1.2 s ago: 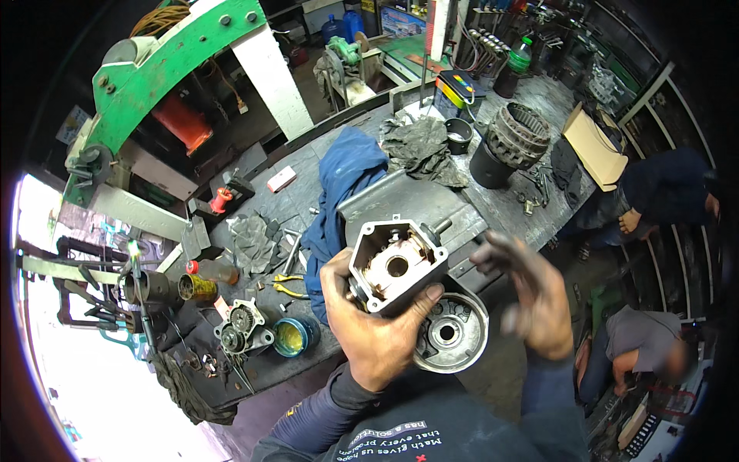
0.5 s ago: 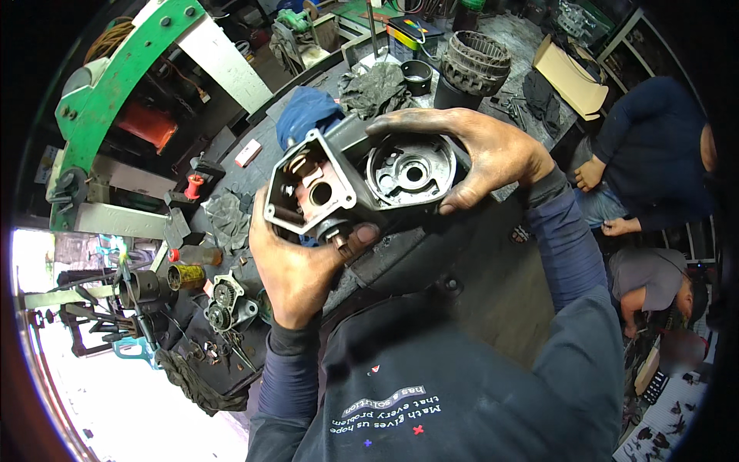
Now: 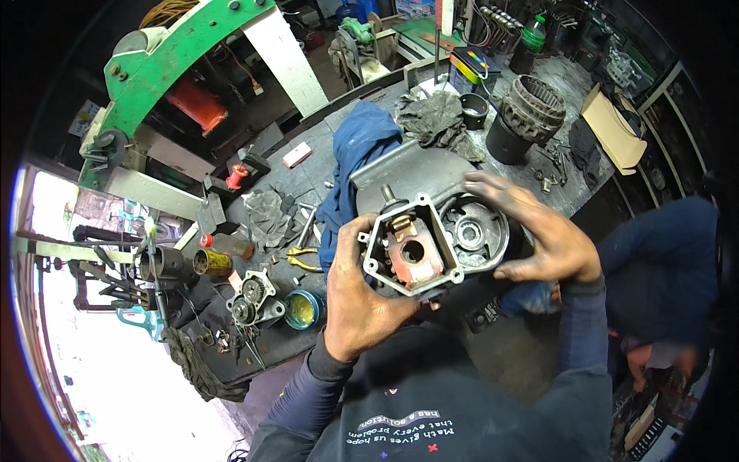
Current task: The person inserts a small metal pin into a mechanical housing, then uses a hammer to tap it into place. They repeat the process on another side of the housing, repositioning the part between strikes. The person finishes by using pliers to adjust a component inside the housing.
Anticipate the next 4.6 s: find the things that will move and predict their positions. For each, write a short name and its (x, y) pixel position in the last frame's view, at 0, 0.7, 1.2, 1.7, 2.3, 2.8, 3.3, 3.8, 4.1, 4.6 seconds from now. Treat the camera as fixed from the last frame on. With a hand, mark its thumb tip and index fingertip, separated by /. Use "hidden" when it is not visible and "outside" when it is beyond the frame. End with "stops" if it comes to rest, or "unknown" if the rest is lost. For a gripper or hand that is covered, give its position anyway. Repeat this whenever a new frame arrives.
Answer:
yellow-handled needle-nose pliers: hidden (356, 262) (376, 254) (380, 334) (498, 263) (477, 263) (473, 249) (477, 239) (473, 233) (477, 230)
left hand: (431, 290)/(379, 217) (253, 350)/(249, 332) (242, 352)/(239, 337) (362, 336)/(366, 316) (364, 288)/(340, 231) (386, 279)/(375, 217) (382, 270)/(375, 223) (377, 256)/(365, 227) (371, 261)/(352, 229) (368, 260)/(353, 230)
right hand: (502, 281)/(481, 186) (344, 300)/(341, 293) (380, 289)/(381, 262) (390, 373)/(389, 349) (540, 286)/(562, 268) (531, 261)/(544, 261) (538, 265)/(546, 242) (534, 246)/(547, 227) (512, 226)/(526, 215) (520, 245)/(530, 219)

